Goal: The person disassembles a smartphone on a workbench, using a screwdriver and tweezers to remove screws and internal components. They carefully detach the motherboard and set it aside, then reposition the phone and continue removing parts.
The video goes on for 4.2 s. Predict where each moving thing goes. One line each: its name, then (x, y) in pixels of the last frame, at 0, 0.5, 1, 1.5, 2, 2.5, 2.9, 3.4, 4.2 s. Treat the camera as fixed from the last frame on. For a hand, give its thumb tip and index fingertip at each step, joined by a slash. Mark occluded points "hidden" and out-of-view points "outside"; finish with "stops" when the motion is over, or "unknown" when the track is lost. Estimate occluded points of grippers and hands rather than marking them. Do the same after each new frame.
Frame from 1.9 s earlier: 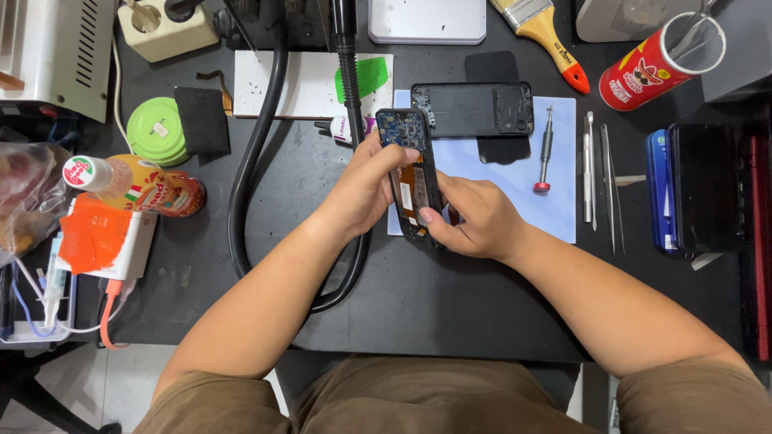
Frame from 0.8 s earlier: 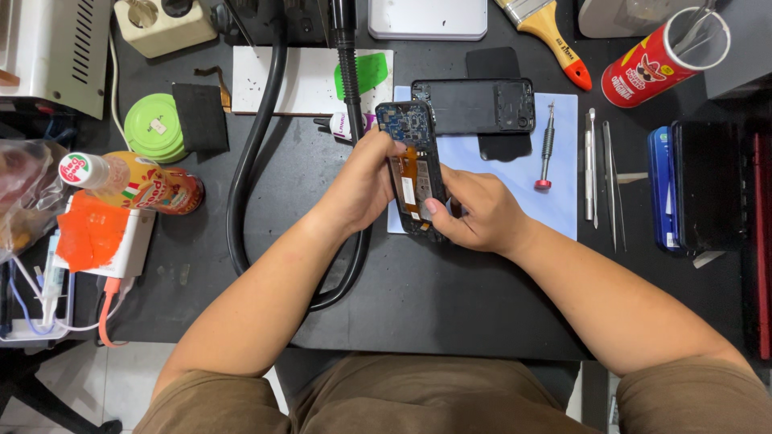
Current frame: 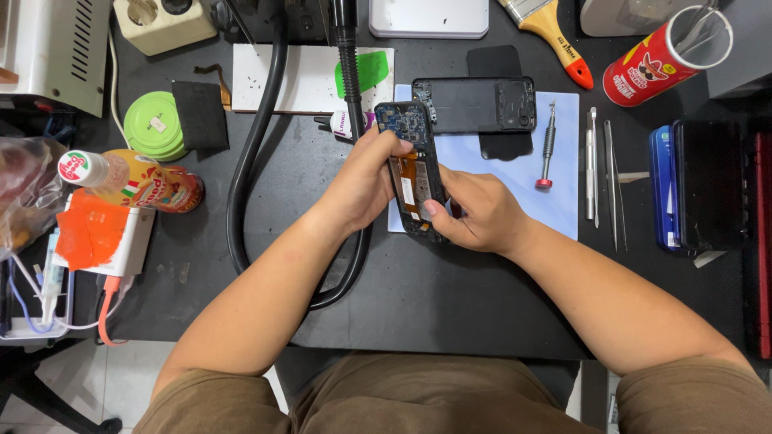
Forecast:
blue phone motherboard: (403, 124) (408, 122) (406, 122) (407, 124) (412, 124) (411, 127) (411, 125) (419, 120) (434, 128)
left hand: (403, 143)/(410, 132) (388, 136)/(421, 136) (393, 136)/(420, 135) (393, 138)/(419, 133) (397, 140)/(410, 129) (395, 142)/(413, 135) (387, 141)/(413, 127) (393, 140)/(416, 119) (414, 158)/(421, 133)
right hand: (430, 204)/(419, 161) (432, 200)/(425, 156) (432, 201)/(422, 158) (433, 199)/(424, 156) (437, 195)/(427, 144) (436, 195)/(423, 146) (438, 193)/(426, 142) (438, 178)/(440, 126) (446, 161)/(458, 118)

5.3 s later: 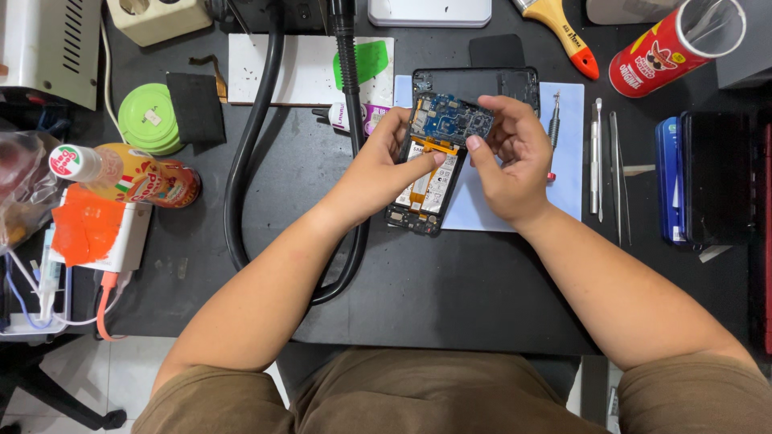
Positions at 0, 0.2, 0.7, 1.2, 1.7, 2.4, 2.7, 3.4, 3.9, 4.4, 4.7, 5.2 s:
opened smartphone body with battery and orange flex cable: (434, 165) (434, 166) (434, 163) (431, 164) (420, 155) (429, 178) (435, 181) (430, 187) stops
blue phone motherboard: (451, 121) (451, 122) (452, 120) (455, 124) (516, 95) (505, 95) (502, 100) (524, 80) (589, 104) (577, 106) (585, 104) (539, 85)
left hand: (441, 158)/(434, 126) (439, 158)/(432, 129) (436, 145)/(432, 126) (436, 152)/(432, 125) (428, 156)/(399, 99) (455, 172)/(425, 115) (463, 196)/(435, 109) (453, 202)/(438, 119) stops
right hand: (472, 140)/(485, 100) (470, 141)/(483, 103) (471, 141)/(484, 102) (475, 145)/(490, 114) (516, 123)/(551, 96) (506, 124)/(538, 97) (503, 128)/(536, 103) (527, 106)/(553, 84) (584, 112)/(599, 111) (578, 123)/(589, 115) (584, 119)/(596, 112) (545, 102)/(549, 89)

